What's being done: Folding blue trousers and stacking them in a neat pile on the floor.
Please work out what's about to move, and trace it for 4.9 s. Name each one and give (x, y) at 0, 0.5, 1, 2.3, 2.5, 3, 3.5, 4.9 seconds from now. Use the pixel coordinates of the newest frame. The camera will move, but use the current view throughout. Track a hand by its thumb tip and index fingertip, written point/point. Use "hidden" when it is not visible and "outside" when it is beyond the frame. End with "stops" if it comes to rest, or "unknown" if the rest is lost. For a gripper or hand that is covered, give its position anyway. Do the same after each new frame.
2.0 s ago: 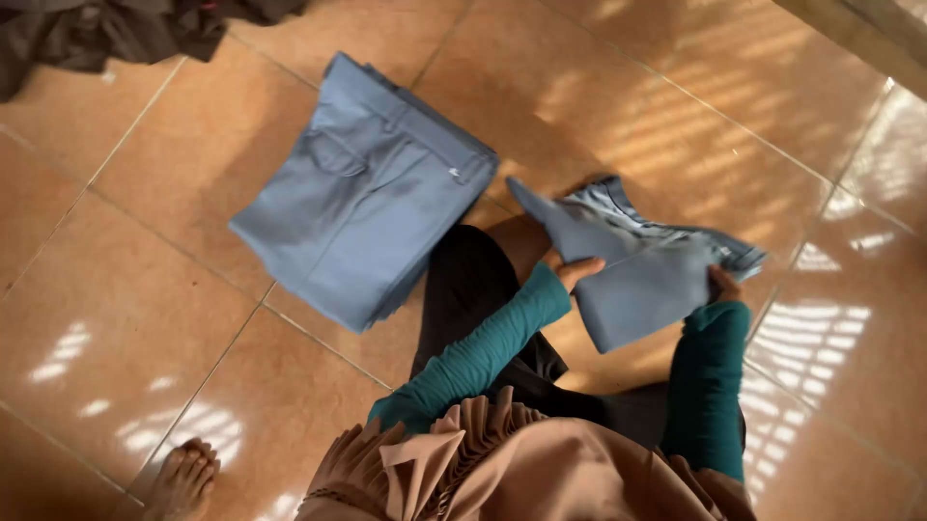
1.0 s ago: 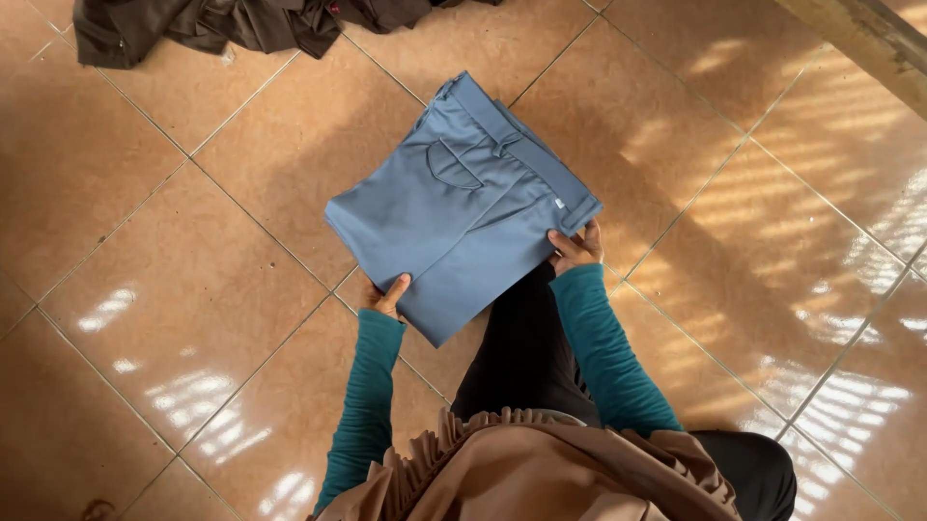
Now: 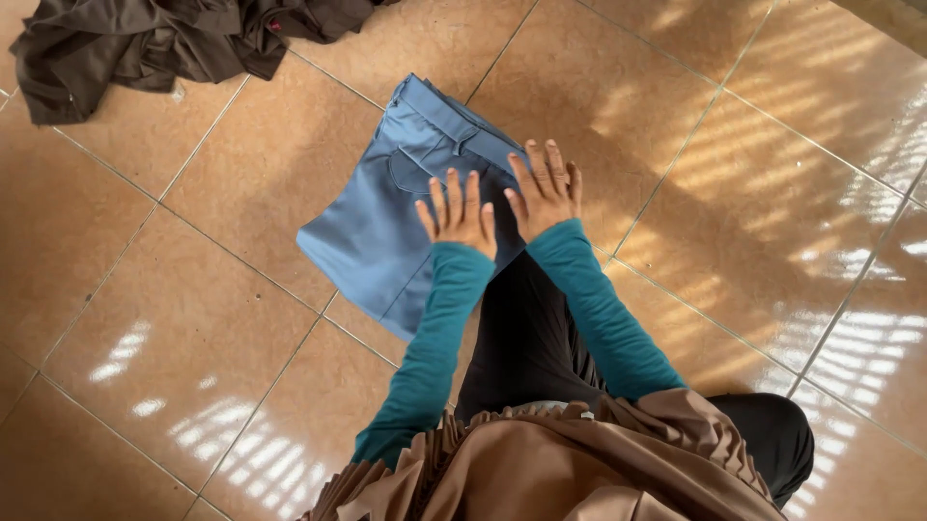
left hand: (489, 207)/(473, 172) (493, 205)/(482, 172) (589, 209)/(593, 173) outside outside outside outside (726, 361)/(722, 348)
right hand: (507, 189)/(510, 154) (497, 196)/(497, 161) (593, 205)/(612, 172) outside outside outside outside (848, 465)/(868, 473)

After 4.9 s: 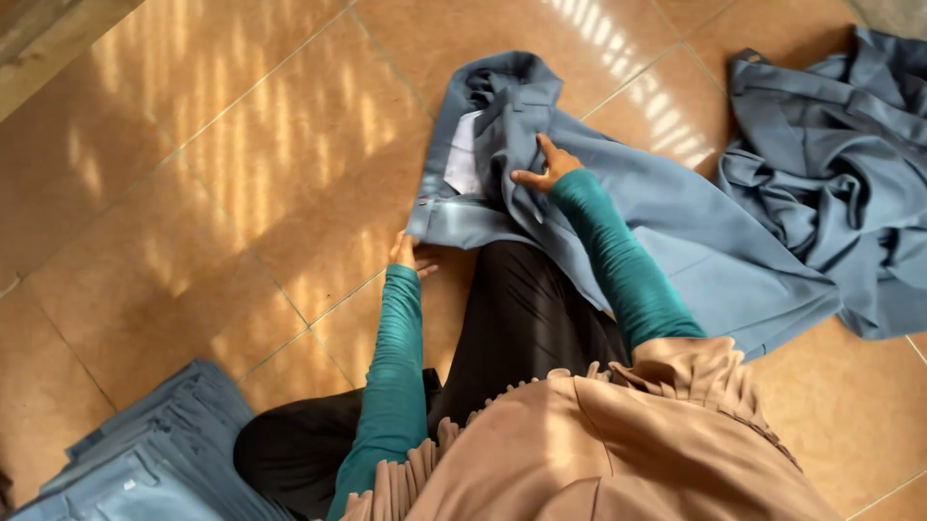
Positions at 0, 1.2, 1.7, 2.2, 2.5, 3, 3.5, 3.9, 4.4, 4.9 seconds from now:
blue trousers: (608, 210) (475, 193) (320, 246) (287, 267) (267, 261) (289, 279) (279, 274) (288, 279) (248, 264) (297, 266)
left hand: (416, 236)/(411, 228) (371, 235)/(370, 239) (259, 335)/(283, 340) (346, 274)/(358, 281) (239, 300)/(250, 288) (254, 351)/(275, 338) (214, 334)/(226, 311) (245, 333)/(260, 332) (123, 324)/(152, 315) (288, 313)/(305, 312)
right hand: (514, 175)/(541, 140) (447, 247)/(421, 225) (423, 263)/(410, 257) (435, 238)/(404, 202) (462, 142)/(463, 126) (543, 170)/(554, 165) (480, 124)/(489, 126) (511, 216)/(525, 204) (480, 54)/outside (559, 180)/(568, 172)

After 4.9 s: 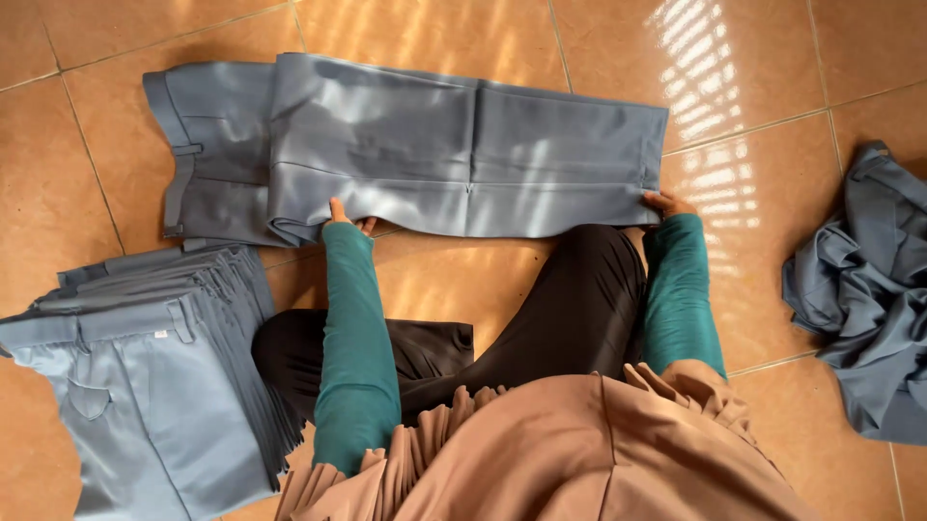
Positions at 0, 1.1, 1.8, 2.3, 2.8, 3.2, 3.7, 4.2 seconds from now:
blue trousers: (406, 156) (430, 146) (425, 154) (396, 191) (394, 191) (369, 214) (348, 194) (391, 184)
left hand: (330, 198)/(343, 205) (454, 174)/(443, 172) (491, 258)/(458, 204) (472, 269)/(470, 278) (369, 255)/(364, 272) (356, 263)/(346, 268) (448, 144)/(422, 137) (434, 267)/(433, 281)
right hand: (648, 193)/(655, 189) (535, 163)/(536, 145) (628, 163)/(635, 159) (358, 244)/(350, 209) (433, 269)/(426, 229) (442, 285)/(417, 255) (451, 261)/(451, 249) (460, 159)/(479, 140)

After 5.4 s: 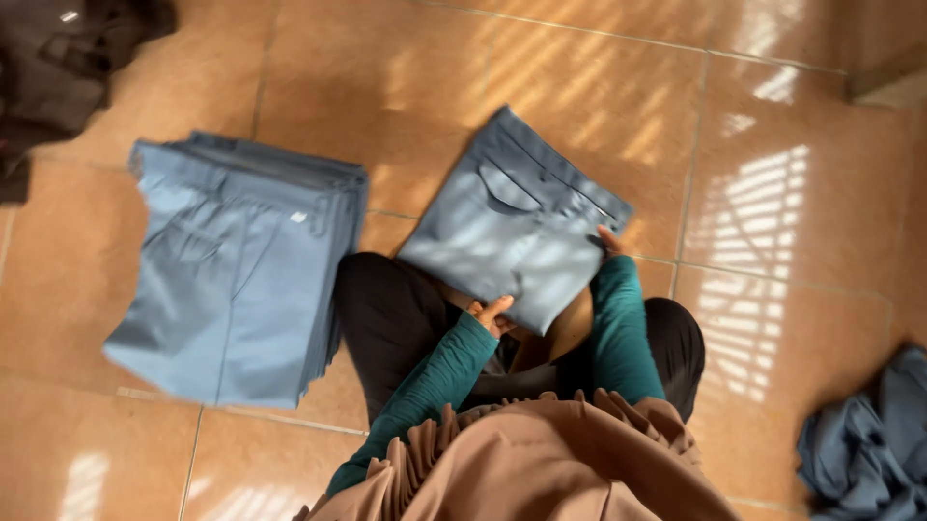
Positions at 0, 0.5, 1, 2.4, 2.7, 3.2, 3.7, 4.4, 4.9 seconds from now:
blue trousers: (519, 220) (537, 176) (212, 301) (467, 259) stops
blue trousers: (869, 449) (869, 449) (869, 449) (869, 449) (869, 449) (869, 449) (869, 449) (869, 449) outside
crumpled blue trousers: hidden hidden hidden hidden hidden hidden hidden (904, 480) (821, 515)
left hand: (509, 297)/(498, 296) (438, 273)/(439, 266) (279, 386)/(274, 390) (308, 266)/(277, 241) (338, 244)/(312, 215) (502, 245)/(495, 216) (681, 292)/(687, 264) (795, 431)/(805, 412) (792, 369)/(801, 338)
right hand: (603, 221)/(595, 227) (618, 101)/(633, 72) (356, 213)/(396, 170) (314, 252)/(293, 215) (341, 235)/(331, 192) (501, 241)/(510, 208) (688, 287)/(722, 268) (831, 451)/(879, 455) (781, 501)/(769, 491)

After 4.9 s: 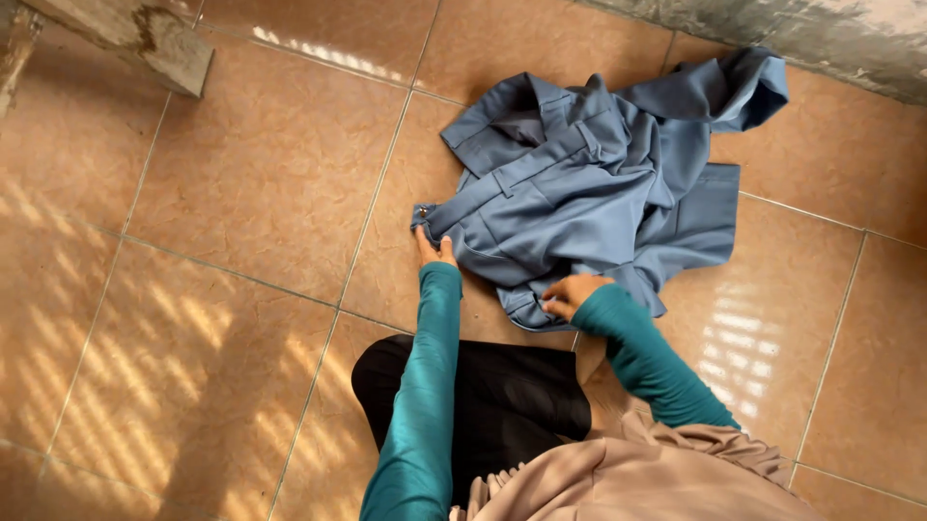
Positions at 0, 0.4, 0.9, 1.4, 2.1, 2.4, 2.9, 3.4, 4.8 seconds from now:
blue trousers: (587, 181) (599, 181) (579, 230) (549, 188) (471, 233) (465, 225) (456, 244) (450, 233) (279, 381)
crumpled blue trousers: (547, 301) (476, 322) stops
left hand: (447, 234)/(418, 221) (454, 257)/(438, 235) (407, 247)/(404, 251) (341, 261)/(337, 247) (299, 413)/(293, 414) (291, 404)/(271, 411) (299, 429)/(338, 431) (202, 388)/(219, 385) outside/(293, 519)
right hand: (551, 305)/(548, 302) (461, 251)/(481, 202) (629, 346)/(587, 317) (580, 166)/(579, 139) (284, 284)/(286, 277) (165, 318)/(134, 318) (344, 457)/(310, 445) (397, 308)/(389, 308) (371, 303)/(351, 292)

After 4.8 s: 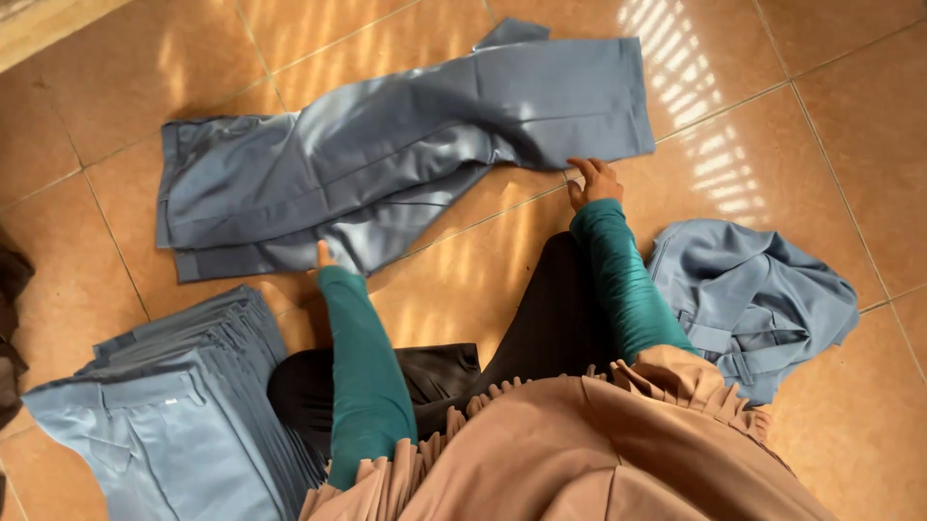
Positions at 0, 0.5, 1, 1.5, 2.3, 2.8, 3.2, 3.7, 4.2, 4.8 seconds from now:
blue trousers: (398, 152) (394, 164) (358, 188) (369, 191) (360, 222) (362, 209) (321, 245) (347, 221) (345, 219) (299, 229)
left hand: (298, 240)/(327, 251) (406, 221)/(379, 223) (294, 230)/(325, 207) (370, 243)/(378, 237) (329, 275)/(286, 287) (463, 296)/(440, 265) (449, 199)/(468, 196) (238, 191)/(252, 169) (352, 232)/(323, 242) (326, 261)/(315, 277)
right hand: (570, 185)/(569, 161) (580, 158)/(579, 159) (564, 102)/(564, 89) (459, 282)/(441, 235) (537, 194)/(570, 164) (612, 71)/(609, 54) (560, 5)/(585, 26) (606, 214)/(583, 195) (470, 319)/(476, 276) (460, 218)/(492, 203)

